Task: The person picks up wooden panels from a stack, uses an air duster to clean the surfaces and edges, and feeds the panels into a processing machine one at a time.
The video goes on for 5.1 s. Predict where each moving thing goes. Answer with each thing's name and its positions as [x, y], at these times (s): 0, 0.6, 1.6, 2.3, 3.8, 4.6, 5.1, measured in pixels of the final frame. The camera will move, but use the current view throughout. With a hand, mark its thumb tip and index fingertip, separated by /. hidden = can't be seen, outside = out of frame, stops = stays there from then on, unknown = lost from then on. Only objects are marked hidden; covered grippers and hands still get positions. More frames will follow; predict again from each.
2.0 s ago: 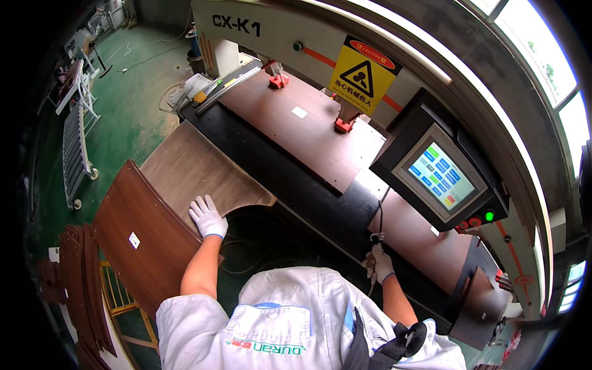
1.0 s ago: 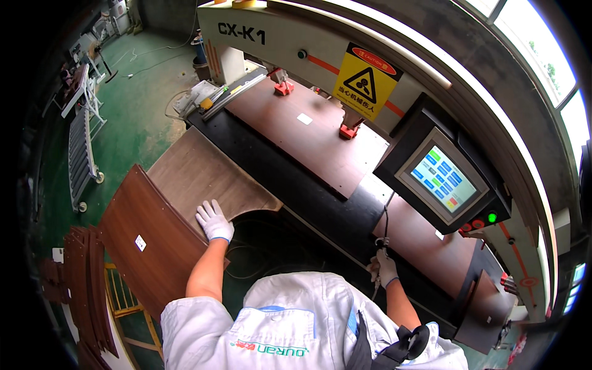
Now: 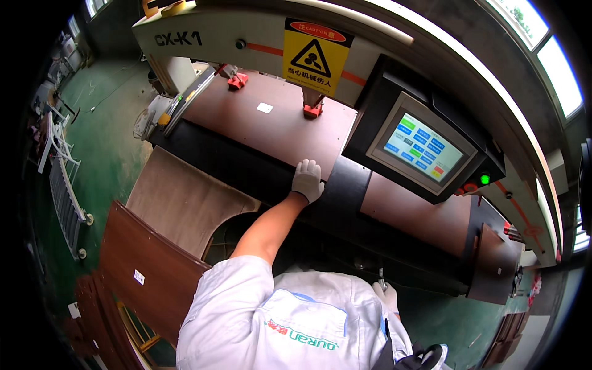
air duster gun with hose: [381, 278] [368, 272] [483, 239] [377, 238] [200, 271] [158, 368] outside
brown wooden panel with white label: [265, 120] [263, 120] [267, 123] [269, 153] [142, 277] stops
left hand: [321, 182]/[317, 172] [317, 185]/[312, 173] [318, 192]/[310, 176] [277, 219]/[282, 220] outside outside outside
right hand: [373, 284]/[376, 290] [362, 278]/[370, 282] [472, 242]/[464, 248] [378, 247]/[382, 253] [201, 281]/[208, 274] outside/[167, 368] outside

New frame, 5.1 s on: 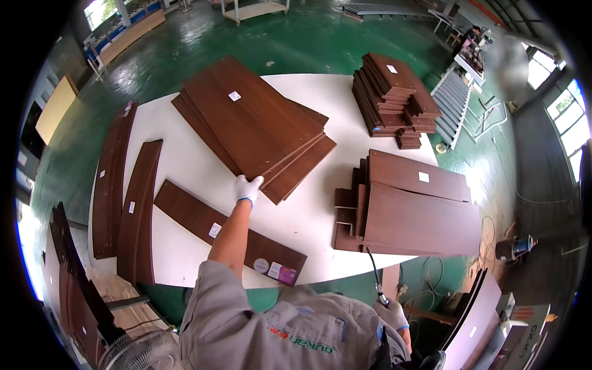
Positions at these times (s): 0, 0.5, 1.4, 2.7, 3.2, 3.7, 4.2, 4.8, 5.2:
air duster gun with hose: [381, 295] [355, 231] [395, 317] outside outside outside outside [458, 368] outside
brown wooden panel with white label: [248, 113] [252, 128] [388, 265] [476, 364] [475, 360] [473, 362] [472, 358] [472, 353] [476, 354]
left hand: [258, 177]/[249, 177] [238, 201]/[246, 210] [327, 250]/[326, 248] [459, 355]/[457, 354] [461, 350]/[461, 346] [461, 360]/[459, 356] outside/[458, 360] [445, 367]/[460, 358] [448, 367]/[463, 357]
right hand: [378, 303]/[378, 308] [351, 244]/[353, 256] [386, 327]/[382, 330] outside outside outside outside [455, 367]/outside outside

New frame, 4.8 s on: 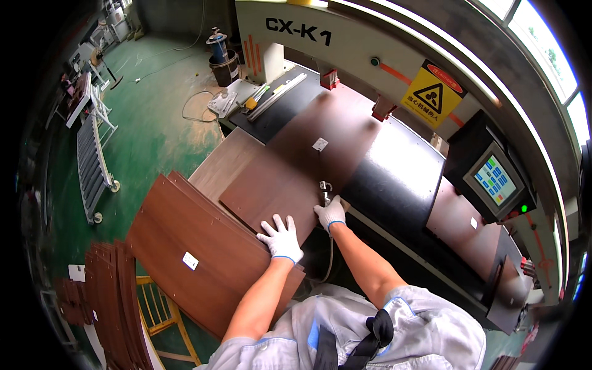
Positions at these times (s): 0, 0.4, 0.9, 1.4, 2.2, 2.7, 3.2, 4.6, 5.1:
air duster gun with hose: [326, 192] [357, 140] [365, 101] [366, 99] [424, 307] [437, 315] [434, 339] [337, 303] [274, 321]
brown wooden panel with white label: [204, 259] [204, 259] [204, 259] [209, 261] [220, 268] [220, 268] [220, 268] hidden hidden
brown wooden panel with white label: [464, 227] [464, 227] [464, 227] [464, 227] [464, 227] [464, 227] [468, 243] [254, 306] [203, 275]
left hand: [298, 250]/[287, 216] [294, 249]/[285, 214] [228, 297]/[202, 302] [214, 328]/[221, 323] [211, 293]/[199, 285] [406, 229]/[401, 223] [414, 238]/[405, 239] [251, 323]/[234, 321] [215, 310]/[195, 308]
right hand: [317, 208]/[335, 199] [347, 149]/[350, 158] [351, 108]/[349, 117] [349, 106]/[347, 115] [415, 307]/[407, 312] [431, 319]/[428, 325] [429, 341]/[425, 345] [328, 312]/[329, 317] [271, 332]/[279, 335]

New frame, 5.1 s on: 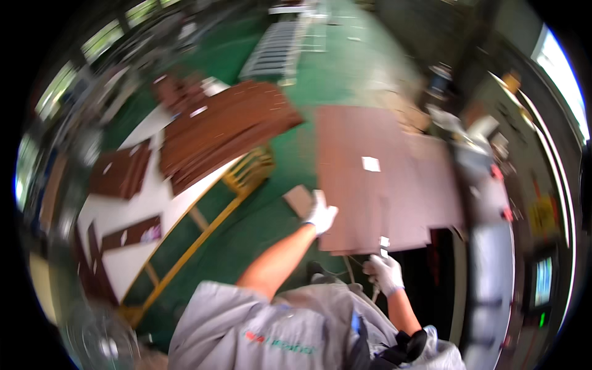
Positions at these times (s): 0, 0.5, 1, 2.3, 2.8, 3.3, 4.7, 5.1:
air duster gun with hose: [384, 248] [307, 225] [245, 208] [231, 177] outside outside outside outside
brown wooden panel with round sticker: [115, 172] [115, 172] [119, 168] [145, 190] [272, 301] [392, 360] [466, 338] [465, 341]
left hand: [331, 207]/[313, 192] [204, 210]/[204, 212] [132, 198]/[139, 195] [129, 221]/[134, 218] [154, 172]/[173, 160] [365, 215]/[363, 215] [413, 326]/[407, 327] [412, 329]/[404, 331]
right hand: [371, 254]/[369, 263] [306, 235]/[309, 238] [238, 213]/[246, 221] [223, 188]/[226, 195] outside outside outside outside

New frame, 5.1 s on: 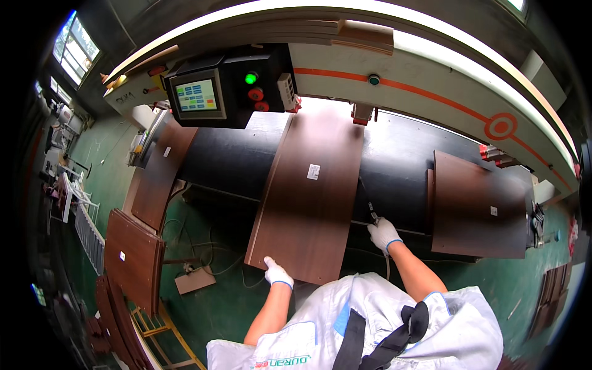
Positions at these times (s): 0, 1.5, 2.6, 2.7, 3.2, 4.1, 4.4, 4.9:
air duster gun with hose: [374, 215] [238, 258] [185, 209] [186, 204] [153, 204] hidden hidden outside
brown wooden panel with white label: [163, 168] [163, 168] [134, 212] [124, 236] [133, 289] outside hidden outside
brown wooden panel with round sticker: [310, 190] [294, 188] [294, 188] [294, 188] hidden hidden hidden hidden
left hand: [266, 256]/[276, 258] [213, 274]/[214, 275] [144, 269]/[143, 268] [142, 295]/[142, 285] [141, 347]/[135, 338] outside outside outside
right hand: [372, 226]/[376, 226] [243, 273]/[251, 275] [185, 219]/[193, 228] [186, 205]/[189, 218] [150, 207]/[153, 215] unknown

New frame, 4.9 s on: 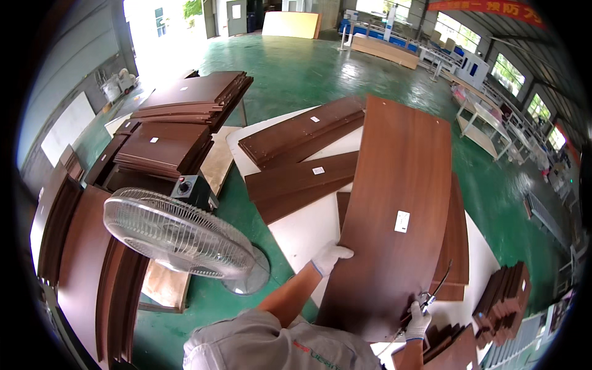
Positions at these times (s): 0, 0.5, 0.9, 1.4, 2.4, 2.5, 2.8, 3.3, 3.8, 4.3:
air duster gun with hose: [426, 302] [435, 153] [352, 112] [317, 141] [392, 243] [399, 261] [377, 341] outside [394, 337] [420, 341]
brown wooden panel with white label: [393, 217] [357, 127] [267, 126] [243, 146] [184, 126] [187, 125] hidden hidden hidden hidden
brown wooden panel with white label: [455, 236] [455, 236] [455, 236] [455, 236] [455, 236] [455, 236] [455, 236] [443, 233] [418, 266] [408, 239]
left hand: [351, 253]/[360, 244] [330, 146]/[337, 140] [254, 159]/[253, 150] [246, 177]/[248, 170] [182, 149]/[179, 154] [182, 146]/[180, 152] [306, 161]/[302, 155] [408, 266]/[399, 268] [359, 312]/[360, 309] [368, 236]/[373, 233]
right hand: [415, 302]/[413, 303] [429, 159]/[431, 171] [345, 118]/[352, 127] [308, 145]/[312, 157] [389, 240]/[387, 247] [394, 261]/[391, 265] [372, 341]/[364, 348] outside [396, 338]/[383, 337] [411, 337]/[407, 338]

